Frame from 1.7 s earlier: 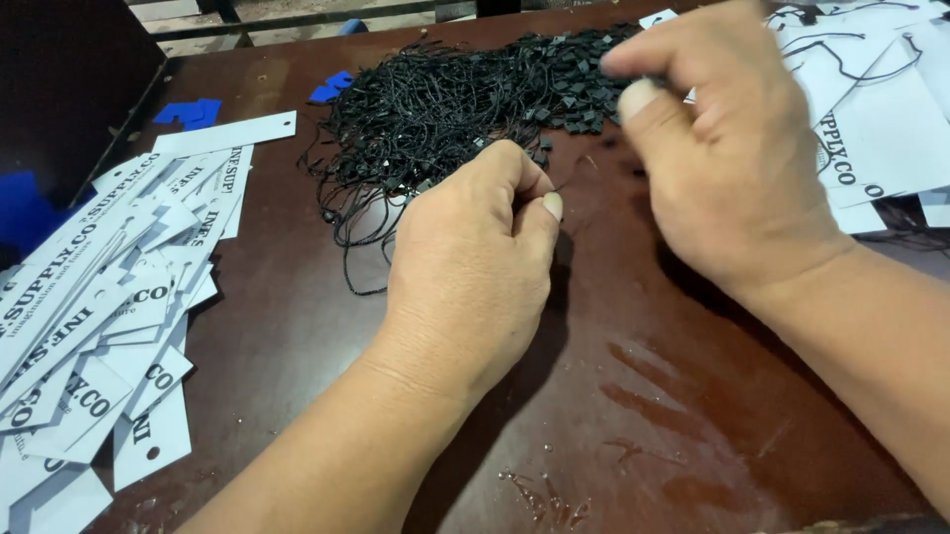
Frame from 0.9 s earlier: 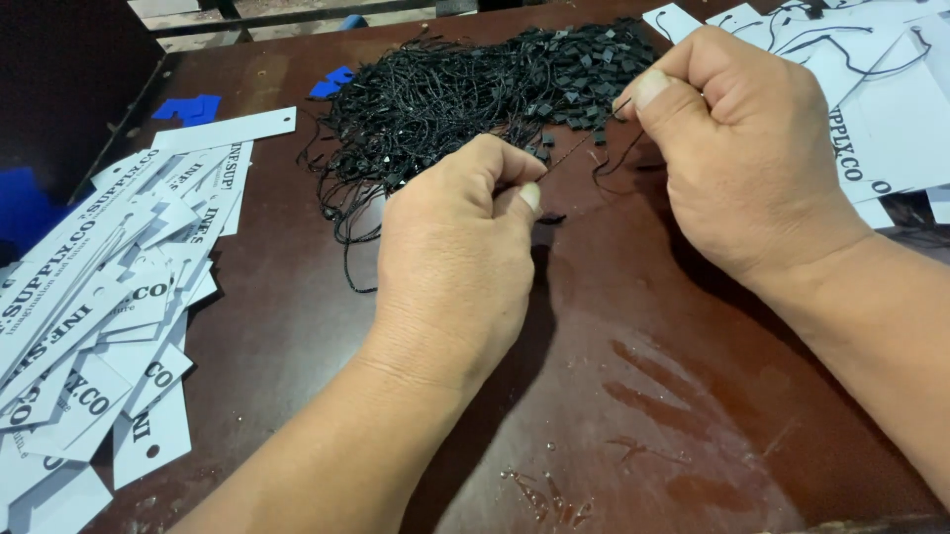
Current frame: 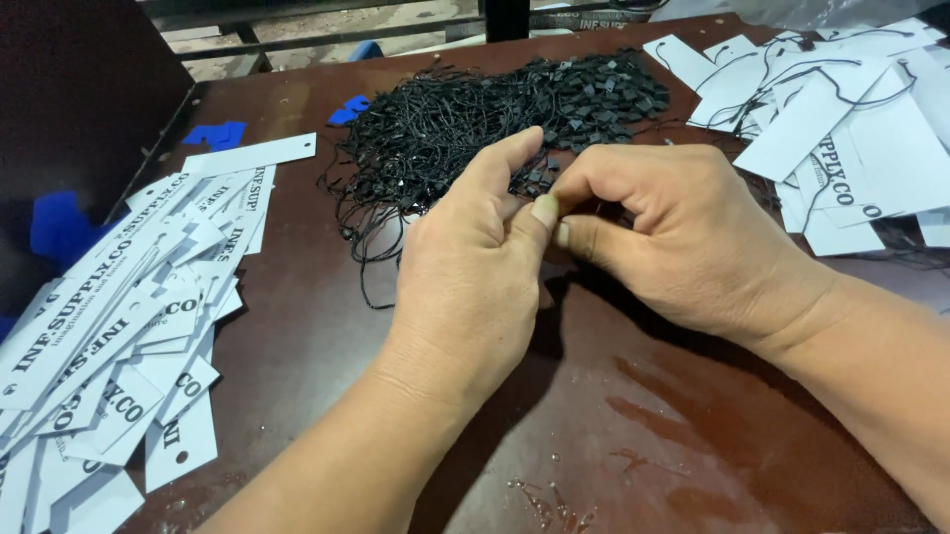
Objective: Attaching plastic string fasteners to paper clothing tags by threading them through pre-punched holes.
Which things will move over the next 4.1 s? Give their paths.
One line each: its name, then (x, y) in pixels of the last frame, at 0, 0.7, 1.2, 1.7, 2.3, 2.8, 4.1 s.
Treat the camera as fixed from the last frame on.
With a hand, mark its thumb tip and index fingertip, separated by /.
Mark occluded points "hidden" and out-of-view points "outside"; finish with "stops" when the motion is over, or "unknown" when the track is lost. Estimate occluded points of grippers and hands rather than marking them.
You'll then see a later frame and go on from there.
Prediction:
white printed paper tag: (74, 323) (74, 323) (61, 271) (328, 231) (603, 212) (575, 202) (673, 263)
left hand: (552, 201)/(546, 138) (327, 158)/(311, 132) (118, 246)/(44, 228) (289, 194)/(270, 137) (529, 170)/(500, 197) (535, 154)/(561, 129) (576, 176)/(564, 204)
right hand: (544, 227)/(554, 230) (609, 154)/(608, 175) (605, 164)/(605, 182) (603, 165)/(603, 183) (604, 147)/(616, 165) (616, 134)/(618, 144) (582, 179)/(578, 196)

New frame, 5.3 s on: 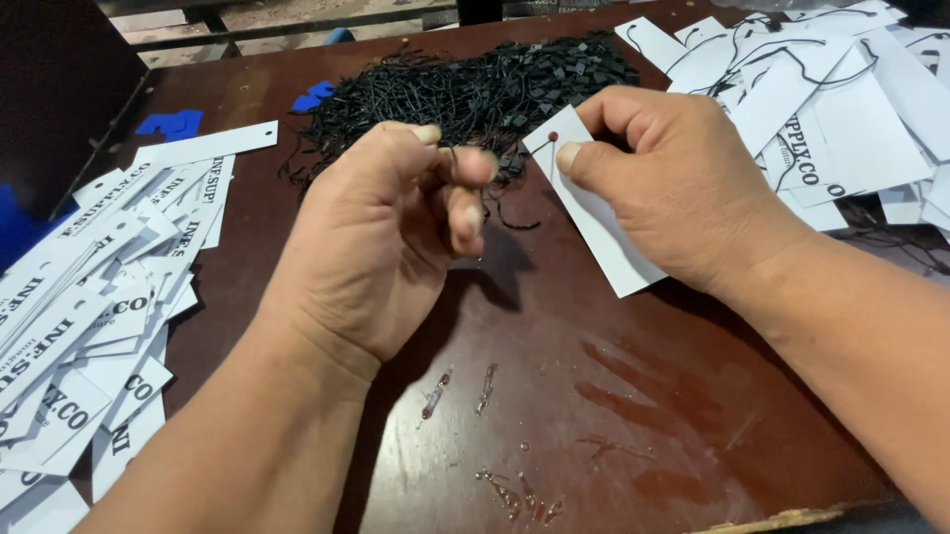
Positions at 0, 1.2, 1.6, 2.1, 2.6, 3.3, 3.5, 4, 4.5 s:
white printed paper tag: (594, 208) (663, 138) (732, 81) (799, 86) (878, 91) stops
black string fastener: (497, 181) (636, 130) (666, 118) (752, 142) (839, 167) stops
black string fastener: hidden hidden hidden hidden hidden (559, 174) (551, 169) (539, 175) (546, 185)
left hand: (437, 138)/(421, 152) (548, 240)/(532, 262) (551, 226)/(546, 243) (459, 177)/(457, 144) (478, 187)/(476, 159) (523, 225)/(518, 227) (517, 216)/(518, 193) (511, 206)/(510, 175) (527, 204)/(529, 204)
right hand: (564, 149)/(561, 170) (679, 83)/(702, 37) (756, 40)/(833, 16) (799, 33)/outside (539, 183)/(519, 170) (603, 120)/(597, 138) (577, 147)/(584, 125) (565, 162)/(551, 123) (563, 152)/(566, 133)

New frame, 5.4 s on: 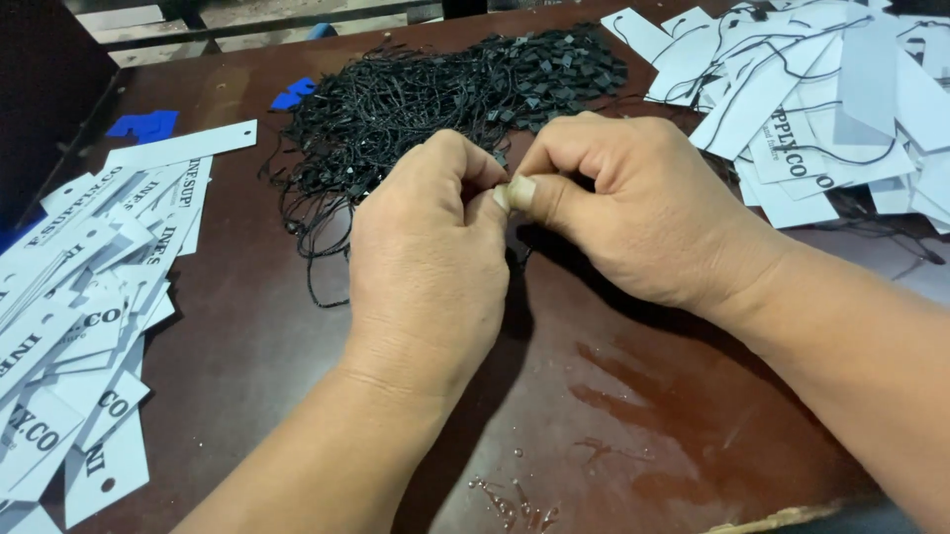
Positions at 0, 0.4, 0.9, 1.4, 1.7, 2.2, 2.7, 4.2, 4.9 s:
black string fastener: (512, 223) (569, 200) (546, 122) (546, 130) (554, 192) (494, 180) (502, 184) (538, 198) (538, 202)
left hand: (496, 197)/(496, 198) (492, 183)/(499, 197) (478, 174)/(492, 188) (467, 167)/(485, 147) (478, 175)/(499, 174) (488, 204)/(504, 184) (495, 168)/(490, 135) (30, 279)/outside (53, 260)/(2, 283)
right hand: (506, 191)/(516, 210) (571, 113)/(571, 150) (630, 70)/(608, 96) (629, 95)/(605, 110) (627, 73)/(612, 77) (505, 183)/(501, 161) (509, 196)/(505, 186) (536, 156)/(543, 188) (536, 161)/(543, 190)

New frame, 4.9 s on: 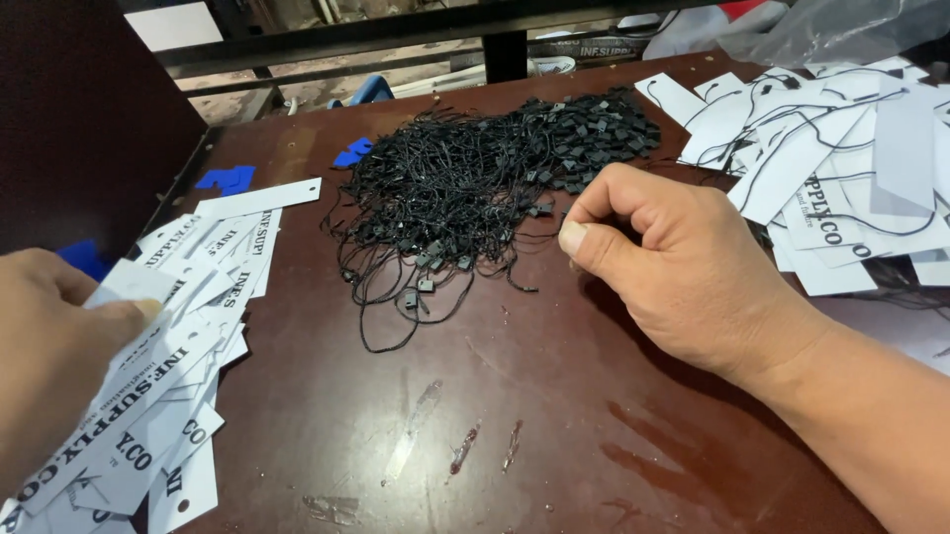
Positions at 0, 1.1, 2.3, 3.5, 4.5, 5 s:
white printed paper tag: (119, 304) (153, 250) (566, 283) (565, 282) (570, 285) (556, 302)
left hand: (153, 298)/(113, 317) (143, 195)/(123, 206) (581, 234)/(606, 178) (572, 227)/(593, 192) (581, 242)/(610, 208) (554, 214)/(585, 232)
right hand: (571, 230)/(578, 257) (571, 228)/(578, 252) (608, 193)/(613, 217) (586, 218)/(587, 234) (601, 219)/(599, 242) (583, 220)/(592, 246)

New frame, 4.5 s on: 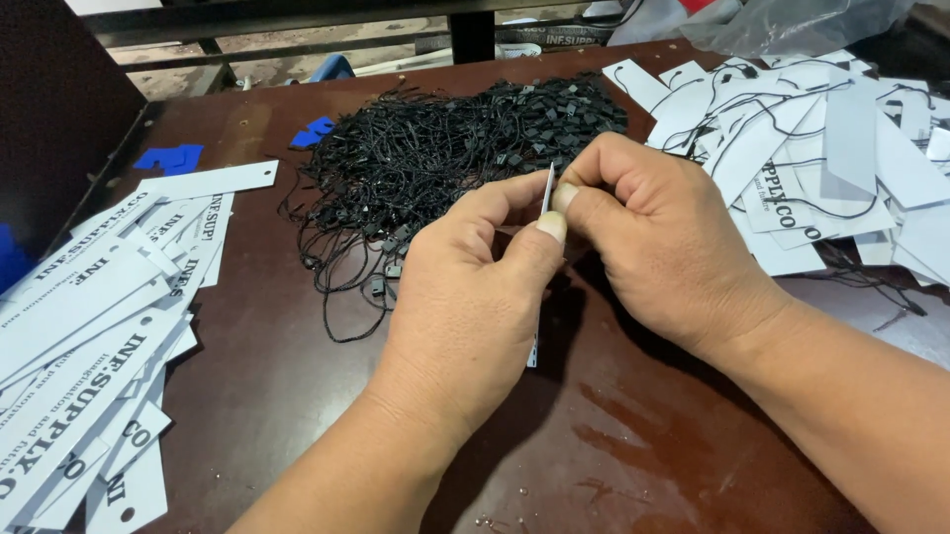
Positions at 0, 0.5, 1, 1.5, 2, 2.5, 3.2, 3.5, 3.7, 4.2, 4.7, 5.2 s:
white printed paper tag: (542, 267) (527, 284) (542, 305) (568, 305) (582, 305) stops
left hand: (553, 222)/(580, 188) (525, 193)/(556, 213) (534, 213)/(537, 231) (528, 216)/(531, 234) (522, 217)/(527, 246) stops
right hand: (571, 200)/(569, 223) (554, 200)/(563, 227) (537, 212)/(550, 235) (539, 211)/(542, 234) (547, 219)/(540, 239) stops

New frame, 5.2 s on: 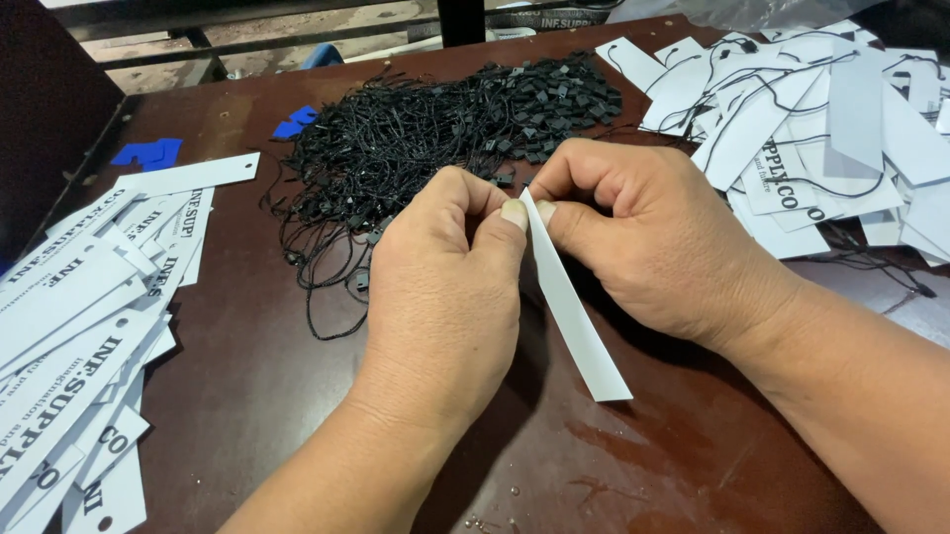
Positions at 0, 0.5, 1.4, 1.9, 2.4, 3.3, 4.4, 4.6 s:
white printed paper tag: (570, 298) (574, 299) (595, 206) (602, 204) (641, 121) (726, 15) (755, 145) (755, 145)
black string fastener: hidden hidden (483, 139) (545, 175) (548, 143) (606, 186) hidden hidden
left hand: (509, 207)/(511, 240) (507, 205)/(512, 236) (384, 149)/(390, 170) (512, 227)/(501, 217) (469, 209)/(458, 245) (537, 252)/(547, 240) (448, 207)/(463, 208) (454, 210)/(468, 220)
right hand: (535, 211)/(532, 227) (543, 207)/(530, 233) (596, 139)/(611, 165) (610, 129)/(609, 91) (640, 150)/(633, 70) (655, 144)/(693, 62) (541, 201)/(528, 176) (534, 206)/(531, 193)

